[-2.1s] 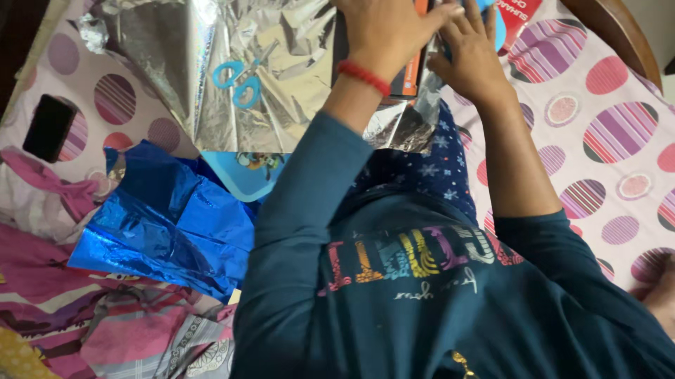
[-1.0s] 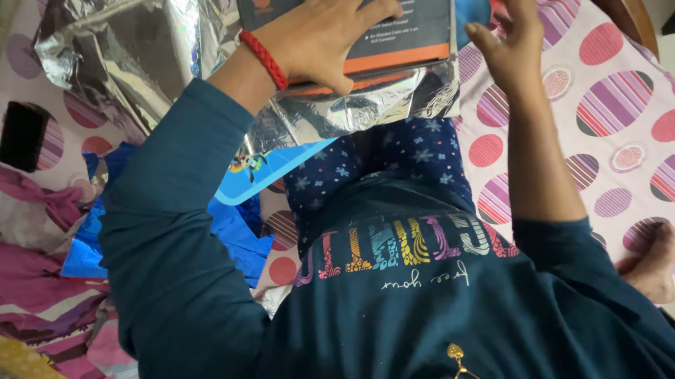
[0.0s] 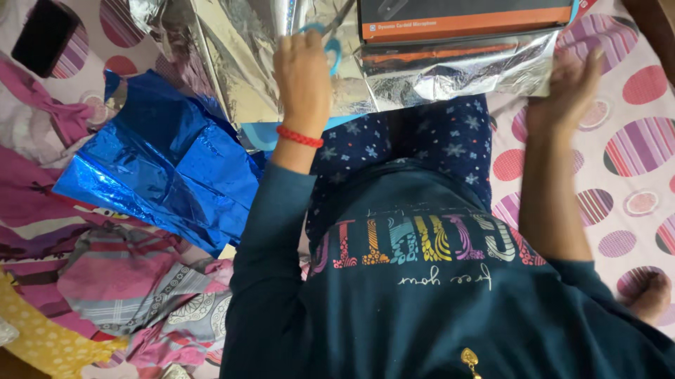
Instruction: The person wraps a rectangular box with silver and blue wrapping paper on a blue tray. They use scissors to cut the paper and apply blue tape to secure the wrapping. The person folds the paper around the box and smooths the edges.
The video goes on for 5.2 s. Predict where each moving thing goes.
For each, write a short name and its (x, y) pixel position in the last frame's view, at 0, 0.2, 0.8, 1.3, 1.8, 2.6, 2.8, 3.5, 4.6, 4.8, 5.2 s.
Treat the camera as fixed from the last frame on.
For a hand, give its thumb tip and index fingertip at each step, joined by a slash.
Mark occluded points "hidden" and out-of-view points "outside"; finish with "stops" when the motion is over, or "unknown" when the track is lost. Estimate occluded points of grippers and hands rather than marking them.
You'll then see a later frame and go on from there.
blue-handled scissors: (328, 38) (289, 56) (339, 156) (345, 139) (346, 140) (337, 124) (335, 115) (326, 103) (322, 114) (320, 111) (322, 108)
silver wrapping paper sheet: (353, 63) (346, 58) (365, 59) (366, 60) (366, 56) (366, 55) (367, 55) (356, 57) stops
left hand: (320, 53)/(315, 38) (287, 71)/(278, 59) (348, 172)/(348, 169) (353, 148)/(351, 156) (355, 151)/(352, 158) (349, 134)/(345, 142) (346, 125)/(342, 138) (338, 112)/(336, 125) (326, 123)/(333, 139) (325, 115)/(327, 135) (328, 115)/(327, 132)
right hand: (586, 49)/(552, 54) (447, 99)/(428, 107) (353, 85)/(336, 87) (353, 83)/(339, 93) (354, 82)/(333, 91) (348, 84)/(329, 92) (349, 84)/(331, 89) (342, 93)/(330, 105) (343, 83)/(326, 93) stops

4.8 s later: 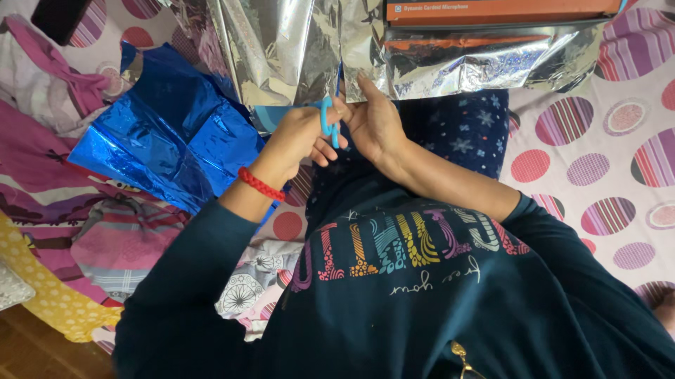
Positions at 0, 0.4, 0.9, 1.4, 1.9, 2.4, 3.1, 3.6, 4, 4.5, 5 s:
blue-handled scissors: (333, 104) (335, 101) (333, 98) (333, 92) (333, 87) (334, 74) (329, 60) (331, 49) (329, 34) (332, 24) (327, 16)
silver wrapping paper sheet: (372, 47) (373, 46) (371, 47) (369, 46) (367, 46) (364, 42) (359, 31) (357, 23) stops
left hand: (338, 110)/(339, 130) (341, 109)/(340, 127) (342, 105)/(344, 122) (339, 97)/(341, 120) (341, 92)/(342, 113) (345, 86)/(345, 102) (340, 71)/(339, 90) (343, 60)/(340, 78) (341, 45)/(338, 63) (342, 38)/(341, 54) (338, 29)/(337, 49)
right hand: (360, 77)/(346, 80) (360, 80)/(344, 84) (359, 80)/(343, 80) (357, 84)/(341, 85) (356, 84)/(340, 86) (356, 86)/(342, 89) (356, 87)/(337, 88) (356, 91)/(333, 88) (356, 91)/(334, 81) (357, 92)/(337, 78) (356, 92)/(336, 85)

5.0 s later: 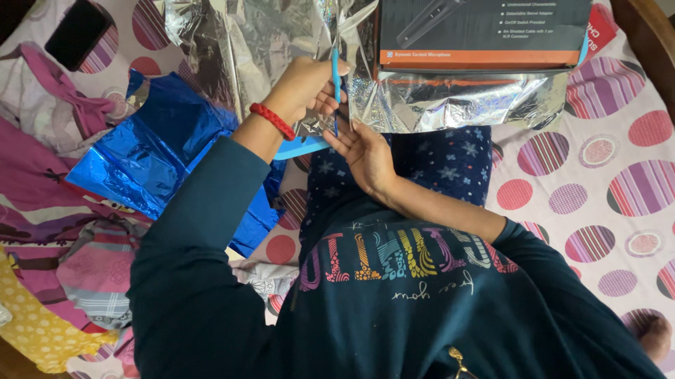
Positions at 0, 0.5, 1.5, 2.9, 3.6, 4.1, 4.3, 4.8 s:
blue-handled scissors: (335, 55) (331, 67) (332, 57) (334, 39) (331, 25) (327, 64) (327, 58) (332, 33)
left hand: (345, 66)/(343, 83) (340, 75)/(336, 91) (342, 66)/(337, 82) (342, 49)/(340, 65) (341, 36)/(339, 52) (333, 71)/(331, 87) (335, 64)/(334, 79) (340, 42)/(338, 60)
right hand: (358, 122)/(340, 114) (348, 148)/(350, 130) (327, 169)/(323, 124) (327, 172)/(321, 129) stops

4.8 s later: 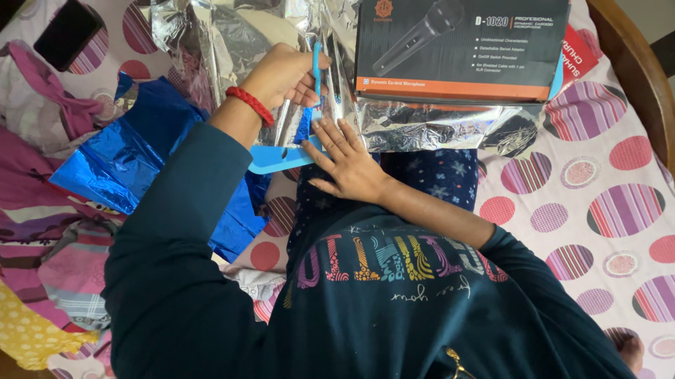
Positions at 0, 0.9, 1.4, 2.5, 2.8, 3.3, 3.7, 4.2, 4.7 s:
blue-handled scissors: (317, 51) (318, 36) (315, 44) (318, 34) (317, 20) (317, 16) (309, 28) (313, 20) (311, 33)
left hand: (325, 60)/(324, 76) (327, 45)/(324, 62) (326, 52)/(324, 67) (328, 44)/(325, 52) (326, 29)/(322, 41) (327, 27)/(324, 38) (320, 34)/(317, 47) (323, 28)/(318, 42) (319, 42)/(315, 56)

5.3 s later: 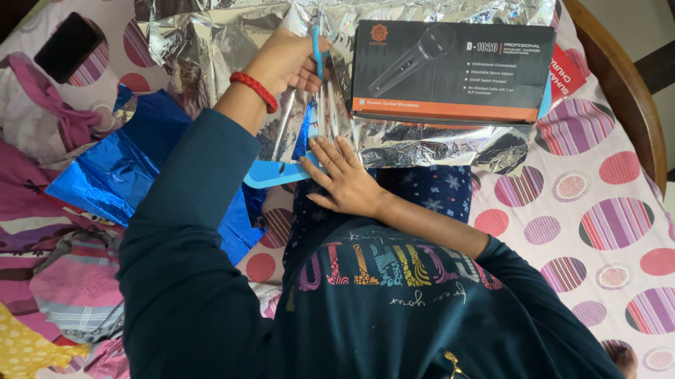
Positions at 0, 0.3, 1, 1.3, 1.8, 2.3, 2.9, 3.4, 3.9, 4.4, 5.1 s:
blue-handled scissors: (317, 35) (318, 35) (327, 29) (328, 31) (330, 22) (332, 22) (328, 18) (323, 33) (327, 29) (325, 10) (326, 9)
left hand: (325, 41)/(326, 52) (330, 47)/(325, 57) (333, 39)/(330, 50) (333, 44)/(331, 47) (337, 30)/(333, 47) (337, 29)/(334, 45) (337, 25)/(332, 44) (327, 45)/(319, 40) (333, 39)/(326, 56) (333, 17)/(330, 36) (333, 19)/(330, 34)

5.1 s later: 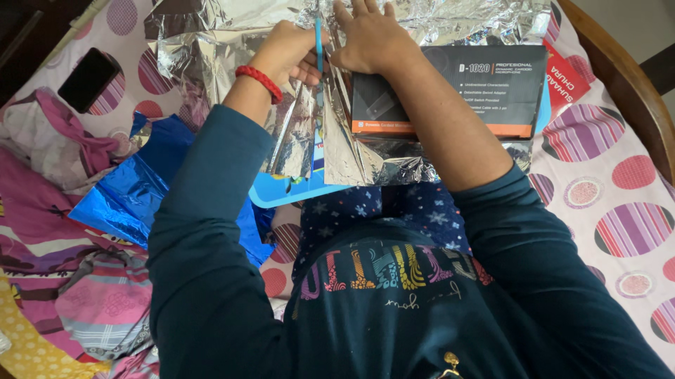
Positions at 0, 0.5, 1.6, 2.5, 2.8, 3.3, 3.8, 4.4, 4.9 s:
blue-handled scissors: (317, 28) (317, 15) (320, 2) (316, 6) (319, 4) (319, 0) outside outside outside
left hand: (325, 37)/(323, 52) (326, 23)/(320, 37) (330, 7)/(323, 20) (326, 11)/(321, 29) (328, 8)/(322, 26) (329, 3)/(321, 18) outside/(324, 3) outside outside

